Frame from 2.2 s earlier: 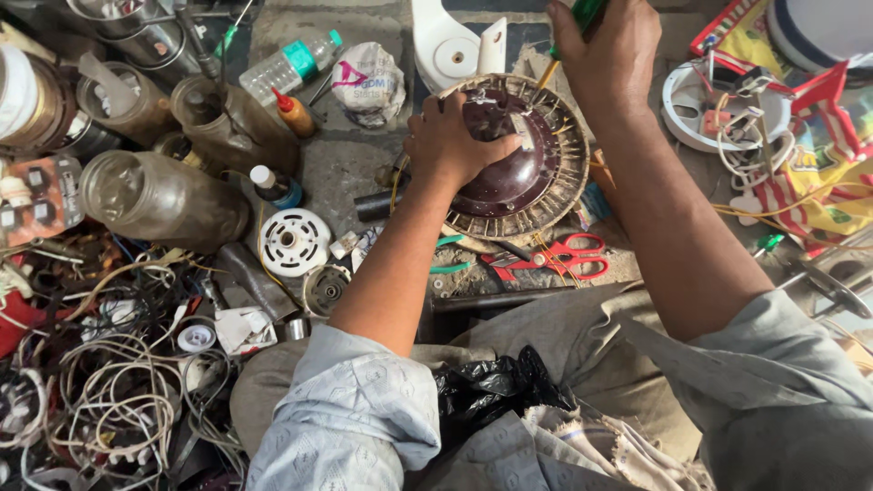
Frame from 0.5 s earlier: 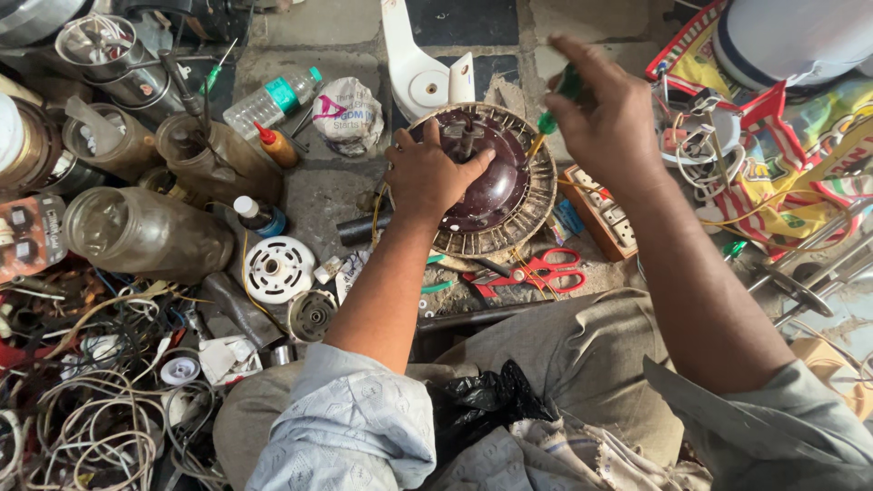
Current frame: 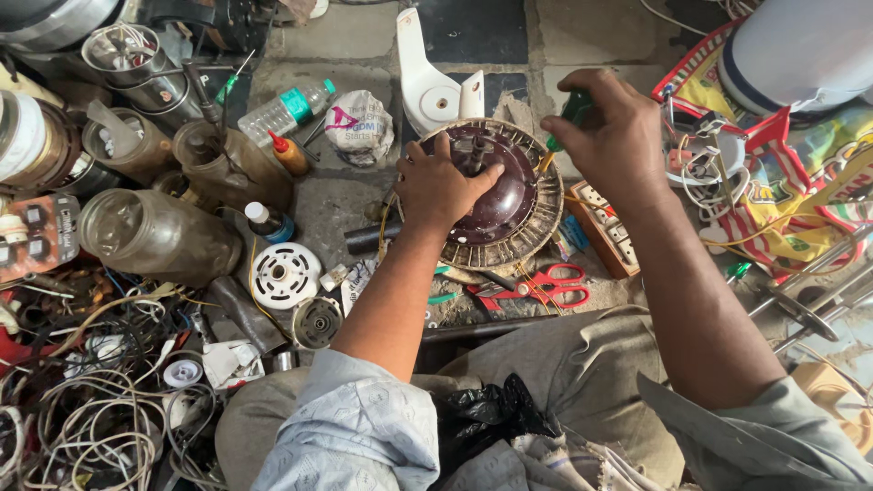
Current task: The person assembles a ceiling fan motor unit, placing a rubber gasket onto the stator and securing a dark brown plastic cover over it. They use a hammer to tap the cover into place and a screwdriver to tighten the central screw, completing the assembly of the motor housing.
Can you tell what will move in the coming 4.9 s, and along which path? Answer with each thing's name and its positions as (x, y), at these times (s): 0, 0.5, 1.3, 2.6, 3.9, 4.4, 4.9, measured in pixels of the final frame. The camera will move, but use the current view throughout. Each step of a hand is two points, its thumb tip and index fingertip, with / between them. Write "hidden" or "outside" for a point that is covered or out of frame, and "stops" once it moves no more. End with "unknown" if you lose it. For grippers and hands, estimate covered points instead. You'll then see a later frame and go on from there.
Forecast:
green-handled screwdriver with yellow shaft: (558, 139) (562, 134) (638, 142) (583, 207) (565, 128) (560, 133) (556, 134)
left hand: (500, 174)/(438, 135) (501, 174)/(439, 136) (492, 152)/(469, 134) (515, 171)/(454, 115) (494, 163)/(445, 128) stops
right hand: (545, 124)/(566, 84) (554, 117)/(588, 68) (658, 114)/(702, 87) (569, 199)/(576, 186) (561, 120)/(597, 61) (553, 122)/(581, 69) (552, 118)/(567, 69)

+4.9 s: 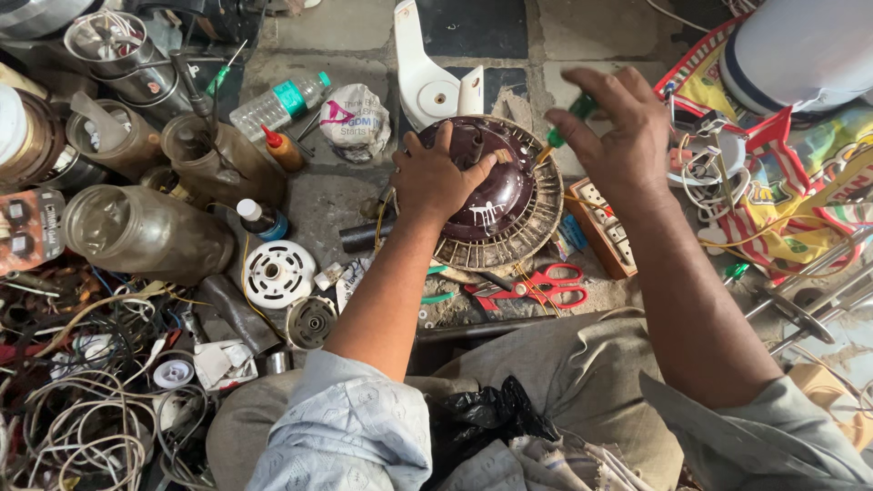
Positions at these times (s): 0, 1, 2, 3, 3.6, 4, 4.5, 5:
dark brown fan motor housing: (477, 179) (476, 183) (485, 182) (496, 182) (498, 177) (506, 172) (507, 168) (499, 171)
green-handled screwdriver with yellow shaft: (559, 135) (557, 125) (568, 125) (596, 136) (606, 139) (602, 158) stops
left hand: (494, 164)/(443, 125) (503, 162)/(447, 118) (506, 163)/(454, 123) (509, 148)/(512, 128) (532, 161)/(462, 112) (535, 159)/(496, 107) (539, 159)/(498, 113) (530, 165)/(500, 111)
right hand: (555, 118)/(572, 68) (551, 125)/(563, 78) (572, 116)/(568, 68) (622, 135)/(597, 121) (646, 142)/(605, 135) (642, 157)/(614, 143) (653, 163)/(631, 140) (630, 161)/(643, 148)

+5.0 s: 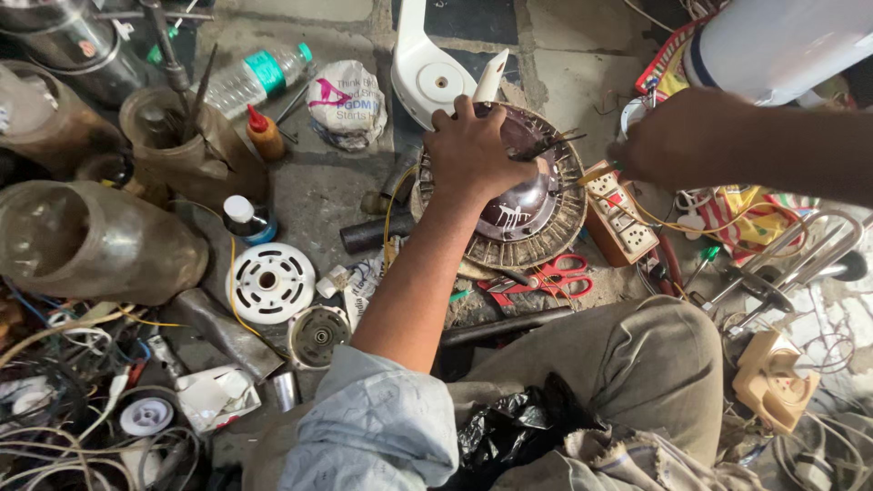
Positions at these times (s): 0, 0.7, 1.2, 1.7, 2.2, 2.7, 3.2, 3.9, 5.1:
dark brown fan motor housing: (496, 179) (509, 191) (511, 191) (508, 191) (503, 183) (503, 180) (499, 177) (478, 180) (492, 173)
green-handled screwdriver with yellow shaft: (604, 169) (684, 192) (640, 193) (628, 189) (601, 193) (609, 180) (593, 186) (604, 249) (544, 200)
left hand: (534, 174)/(498, 113) (536, 181)/(462, 127) (529, 169)/(475, 118) (532, 166)/(478, 122) (529, 168)/(482, 123) (533, 173)/(485, 127) (535, 164)/(487, 130) (517, 143)/(495, 127) (523, 165)/(467, 104)
right hand: (632, 174)/(641, 160) (703, 213)/(702, 187) (652, 206)/(668, 190) (649, 204)/(656, 182) (642, 190)/(638, 178) (627, 186)/(650, 183) (646, 183)/(611, 175) (601, 263)/(595, 252) (520, 219)/(541, 198)

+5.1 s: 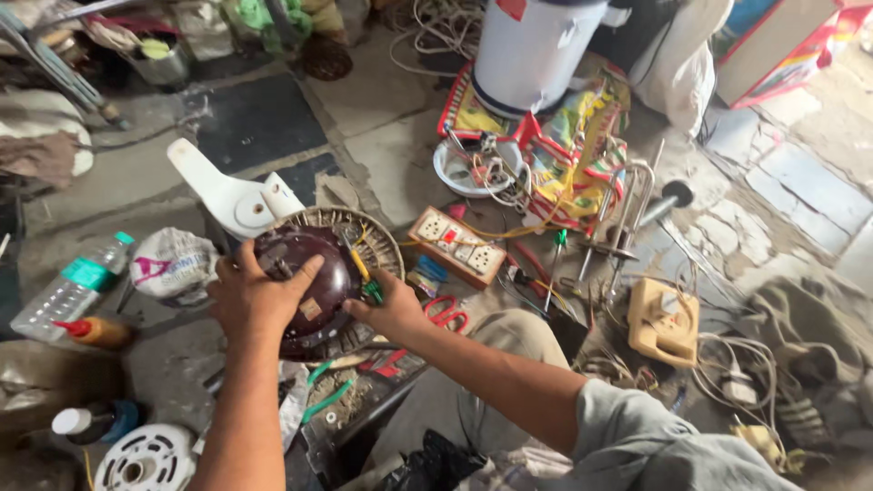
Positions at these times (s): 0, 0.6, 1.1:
dark brown fan motor housing: (300, 286) (300, 293) (320, 303)
green-handled screwdriver with yellow shaft: (367, 280) (367, 293) (392, 260)
left hand: (320, 268)/(251, 245) (321, 277)/(271, 248) (334, 288)/(298, 250)
right hand: (347, 308)/(370, 276) (352, 316)/(369, 290) (406, 265)/(398, 253)

